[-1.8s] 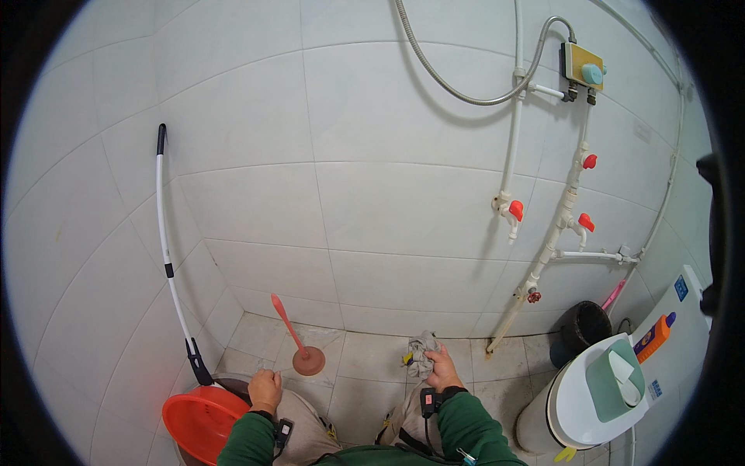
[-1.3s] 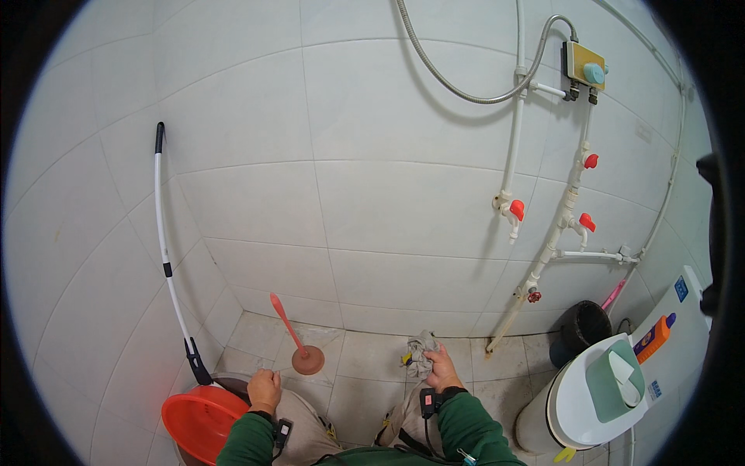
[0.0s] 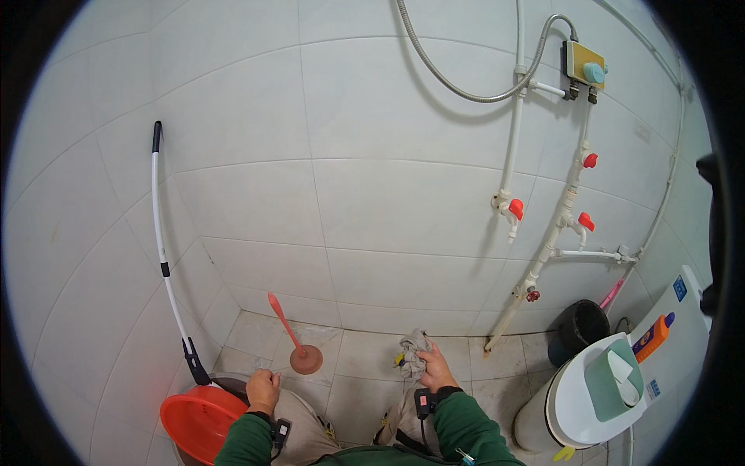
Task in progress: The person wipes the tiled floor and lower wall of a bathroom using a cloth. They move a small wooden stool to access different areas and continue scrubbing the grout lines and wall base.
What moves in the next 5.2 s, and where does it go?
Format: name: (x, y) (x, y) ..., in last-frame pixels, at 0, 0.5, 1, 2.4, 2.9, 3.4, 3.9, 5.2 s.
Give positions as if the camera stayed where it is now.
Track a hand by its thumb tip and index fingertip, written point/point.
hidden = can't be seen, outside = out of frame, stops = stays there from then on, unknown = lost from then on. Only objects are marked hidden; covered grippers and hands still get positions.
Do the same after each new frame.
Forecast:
grey patterned cleaning cloth: (412, 354) (417, 355) (422, 355) (420, 355) (421, 290) (417, 334) (426, 199) (421, 186)
left hand: (278, 375)/(270, 381) (280, 376)/(271, 382) (284, 376)/(275, 382) (284, 378)/(275, 383) (305, 383)/(296, 386) (301, 378)/(291, 385) (298, 386)/(291, 390) (286, 399)/(279, 398)
right hand: (416, 353)/(420, 337) (419, 353)/(422, 338) (425, 354)/(429, 339) (425, 349)/(426, 336) (439, 291)/(427, 271) (417, 330)/(411, 316) (430, 216)/(427, 194) (422, 206)/(414, 193)

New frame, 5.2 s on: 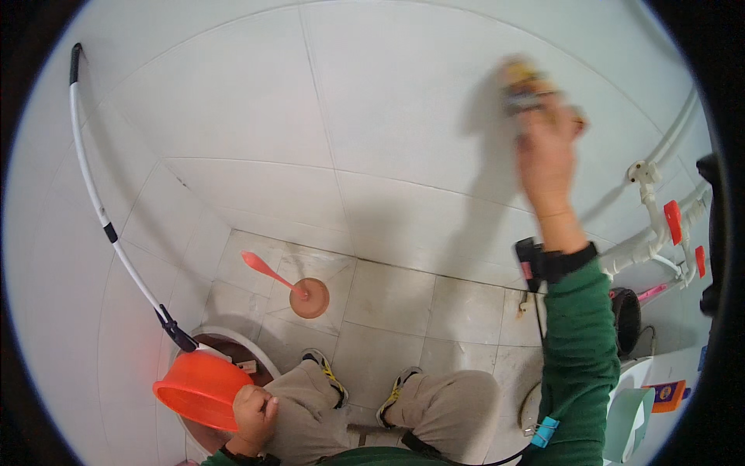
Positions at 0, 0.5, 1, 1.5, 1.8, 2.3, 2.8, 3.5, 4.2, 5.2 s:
grey patterned cleaning cloth: (532, 93) (484, 165) (453, 195) (540, 174) (530, 143) (445, 192) (401, 194) (374, 192) (449, 235) (414, 237)
left hand: (278, 401)/(269, 402) (277, 402)/(270, 403) (281, 398)/(274, 399) (280, 396)/(273, 398) (278, 397)/(271, 399) (281, 402)/(273, 403) (278, 405)/(270, 404) (271, 409)/(264, 408) stops
right hand: (525, 130)/(517, 102) (490, 186)/(484, 176) (454, 212)/(449, 208) (529, 195)/(527, 184) (540, 162)/(540, 151) (442, 207)/(439, 204) (395, 212)/(396, 210) (374, 202)/(367, 194) (441, 246)/(441, 239) (408, 254)/(402, 244)

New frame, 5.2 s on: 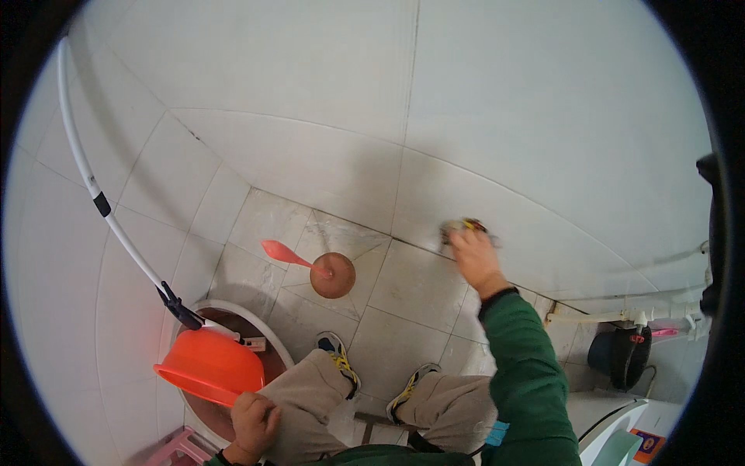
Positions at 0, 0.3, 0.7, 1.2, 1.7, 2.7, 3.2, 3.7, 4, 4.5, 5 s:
grey patterned cleaning cloth: (464, 231) (462, 234) (486, 247) (461, 230) (572, 265) (591, 245) (640, 240) (647, 257) (678, 255) (606, 278) (524, 265)
left hand: (278, 412)/(271, 408) (276, 412)/(269, 410) (277, 409)/(271, 407) (284, 410)/(279, 408) (290, 400)/(284, 400) (291, 396)/(285, 397) (295, 389)/(289, 391) (295, 387)/(289, 389) (290, 386)/(284, 388) (283, 391)/(277, 394) (283, 395)/(277, 397)
right hand: (454, 249)/(450, 237) (448, 251)/(445, 237) (481, 261)/(478, 249) (453, 251)/(455, 249) (559, 277)/(560, 274) (589, 262)/(590, 257) (629, 259)/(647, 246) (629, 265)/(646, 263) (668, 265)/(674, 260) (609, 271)/(611, 268) (521, 277)/(524, 269)

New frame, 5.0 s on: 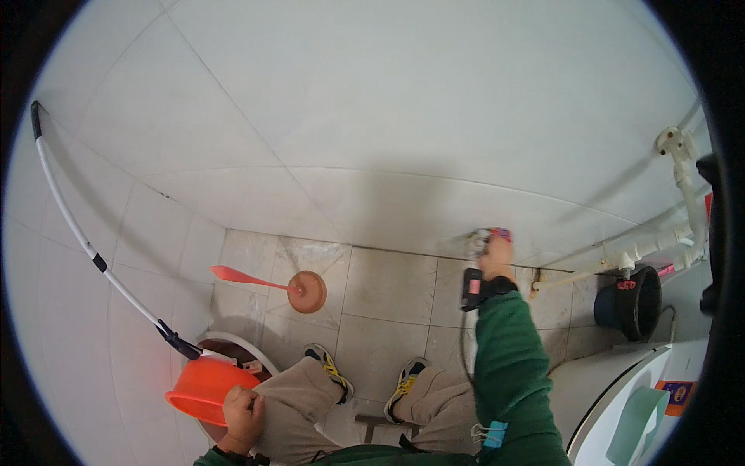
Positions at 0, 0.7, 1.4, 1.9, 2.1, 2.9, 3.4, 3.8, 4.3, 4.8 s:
grey patterned cleaning cloth: (485, 241) (472, 252) (432, 226) (460, 208) (517, 219) (461, 209) (491, 205) (528, 212) (502, 211) (544, 226)
right hand: (485, 254)/(487, 245) (477, 263)/(476, 254) (441, 240)/(446, 229) (464, 200)/(458, 201) (518, 202)/(510, 198) (453, 223)/(468, 208) (474, 213)/(489, 206) (511, 227)/(526, 211) (499, 225)/(513, 210) (540, 229)/(556, 218)

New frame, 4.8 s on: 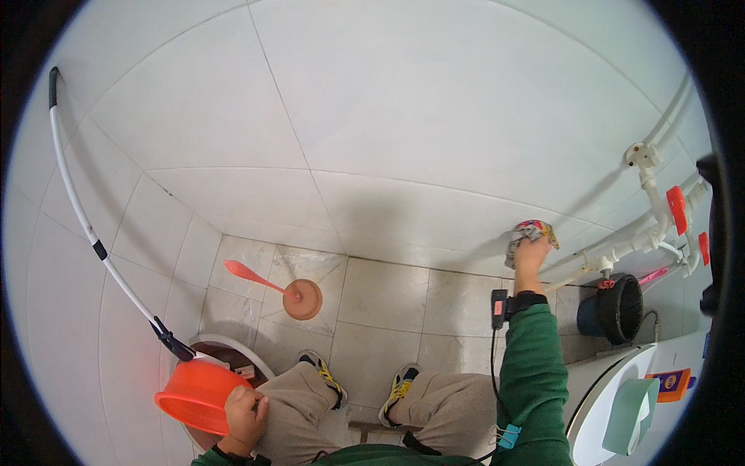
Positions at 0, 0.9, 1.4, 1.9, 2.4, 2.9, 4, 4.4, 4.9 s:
grey patterned cleaning cloth: (530, 236) (499, 220) (461, 240) (397, 248) (479, 262) (434, 252) (379, 238) (433, 254) (398, 215)
left hand: (266, 400)/(261, 401) (261, 405)/(255, 404) (262, 406)/(256, 406) (260, 411)/(255, 409) (256, 412)/(252, 412) (260, 410)/(255, 410) stops
right hand: (526, 239)/(541, 230) (491, 234)/(493, 224) (467, 250)/(462, 240) (403, 255)/(404, 250) (469, 269)/(470, 264) (440, 258)/(440, 249) (380, 247)/(384, 239) (432, 250)/(430, 244) (411, 211)/(405, 203)

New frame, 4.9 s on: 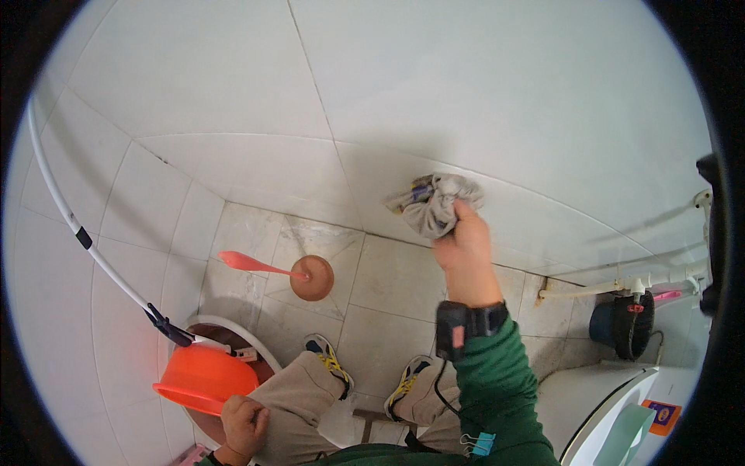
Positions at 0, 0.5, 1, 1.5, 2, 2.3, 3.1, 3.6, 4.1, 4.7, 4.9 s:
grey patterned cleaning cloth: (434, 202) (418, 183) (438, 178) (531, 221) (384, 207) (477, 247) (362, 350) (444, 356) (459, 378) (445, 290) (411, 295)
left hand: (265, 413)/(260, 412) (262, 412)/(257, 413) (265, 412)/(259, 411) (260, 414)/(255, 414) (259, 417)/(254, 414) (254, 417)/(249, 415) (273, 408)/(267, 409) (297, 393)/(289, 393) (310, 390)/(300, 389) (315, 399)/(308, 394) (317, 409)/(310, 401)
right hand: (451, 198)/(444, 187) (434, 182)/(425, 171) (451, 178)/(438, 164) (523, 225)/(548, 208) (375, 228)/(370, 212) (459, 251)/(464, 245) (380, 359)/(364, 338) (453, 366)/(454, 340) (476, 385)/(480, 346) (457, 292)/(445, 262) (419, 297)/(404, 276)

